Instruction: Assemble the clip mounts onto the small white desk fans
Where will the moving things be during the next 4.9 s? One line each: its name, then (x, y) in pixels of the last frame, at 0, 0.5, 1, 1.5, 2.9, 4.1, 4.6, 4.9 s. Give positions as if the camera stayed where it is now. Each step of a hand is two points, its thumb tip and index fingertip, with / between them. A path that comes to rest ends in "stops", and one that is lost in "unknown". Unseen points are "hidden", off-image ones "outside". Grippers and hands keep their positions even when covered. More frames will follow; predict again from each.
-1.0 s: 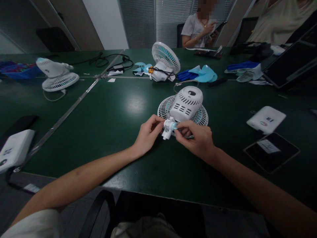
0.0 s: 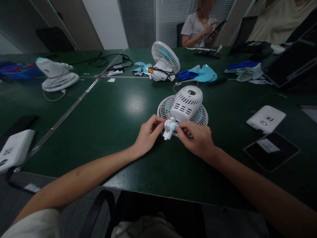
small white desk fan: (184, 109) (184, 109) (175, 110) hidden (113, 84) (162, 100) (178, 108) (178, 108)
white plastic clip mount: (168, 130) (167, 131) (145, 108) hidden (91, 92) hidden hidden (154, 137)
light blue knob screw: (175, 126) (175, 128) (149, 105) hidden (112, 111) (154, 124) (164, 138) (164, 137)
left hand: (164, 124)/(166, 124) (171, 135)/(175, 121) (151, 110)/(153, 105) unknown
right hand: (177, 130)/(179, 130) (184, 127)/(184, 135) (186, 131)/(185, 138) (184, 131)/(183, 138) (180, 130)/(180, 137) (176, 135)/(174, 137) (169, 142)/(167, 138) (168, 142)/(164, 133)

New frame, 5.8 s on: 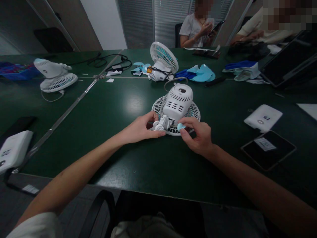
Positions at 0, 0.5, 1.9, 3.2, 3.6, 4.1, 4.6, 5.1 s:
white plastic clip mount: (158, 126) (157, 119) (167, 130) (168, 130) (171, 133) stops
light blue knob screw: (181, 127) (174, 126) (183, 125) (176, 124) (178, 127) stops
left hand: (165, 134)/(157, 125) (165, 124)/(156, 120) (165, 126)/(164, 125) (166, 127)/(165, 124) (168, 130)/(168, 126) stops
right hand: (180, 130)/(180, 124) (175, 132)/(173, 123) (183, 131)/(181, 122) (178, 129)/(174, 122) (180, 126)/(175, 123) (180, 132)/(175, 124) (181, 128)/(177, 121) (178, 130)/(176, 121)

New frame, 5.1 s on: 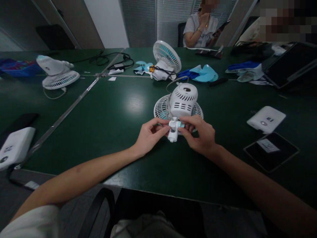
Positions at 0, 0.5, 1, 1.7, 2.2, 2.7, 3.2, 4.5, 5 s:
right hand: (181, 129)/(179, 120) (183, 132)/(182, 119) (185, 126)/(181, 119) (186, 129)/(184, 118) (198, 131)/(193, 124) (196, 125)/(191, 118) (196, 128)/(191, 124) (195, 129)/(191, 125) (194, 128)/(188, 126)

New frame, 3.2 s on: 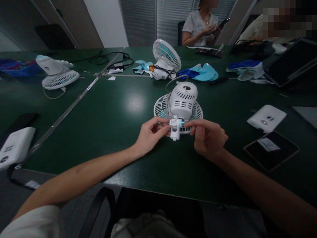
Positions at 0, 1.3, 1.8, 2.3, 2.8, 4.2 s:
right hand: (196, 127)/(191, 123) (195, 128)/(190, 124) (194, 127)/(187, 125) (194, 123)/(190, 118) (193, 124)/(189, 119) (188, 133)/(187, 122)

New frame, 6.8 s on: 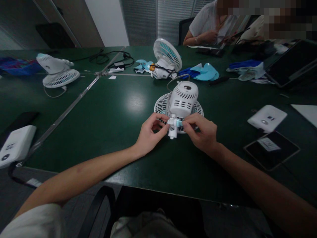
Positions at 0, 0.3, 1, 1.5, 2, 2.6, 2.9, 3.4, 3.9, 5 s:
small white desk fan: (181, 105) (180, 107) (179, 107) (179, 107) (173, 105) (111, 81) (103, 81) stops
white plastic clip mount: (172, 128) (163, 123) (157, 121) (157, 121) (147, 111) (91, 90) (88, 91) (91, 90) (93, 90) (98, 90)
light blue knob screw: (179, 123) (168, 119) (163, 117) (162, 117) (150, 108) (94, 89) (90, 89) (104, 85) (119, 110) (119, 110)
left hand: (169, 127)/(168, 120) (160, 119)/(164, 115) (164, 121)/(167, 114) (164, 122)/(167, 114) (155, 113)/(155, 108) (103, 93)/(95, 88) (95, 92)/(88, 86) (107, 90)/(105, 81) (102, 90)/(90, 83) (102, 91)/(99, 92)
right hand: (184, 124)/(185, 128) (187, 126)/(190, 134) (192, 108)/(191, 100) (192, 108)/(191, 100) (189, 112)/(188, 102) (181, 121)/(179, 112) stops

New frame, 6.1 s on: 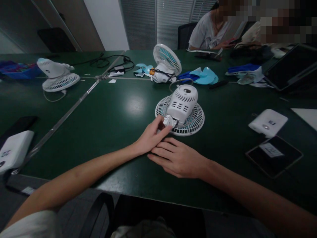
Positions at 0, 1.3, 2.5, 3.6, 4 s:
white plastic clip mount: hidden (155, 131) (158, 119) (174, 127) (175, 128)
light blue knob screw: hidden (161, 151) (183, 123) (179, 121) (181, 124)
left hand: (171, 127)/(168, 127) (155, 135)/(161, 128) (159, 116)/(162, 116) (174, 137)/(175, 121) (174, 139)/(175, 122)
right hand: (162, 165)/(149, 157) (170, 156)/(158, 156) (191, 128)/(184, 123) (189, 128)/(179, 122) (186, 127)/(180, 118)

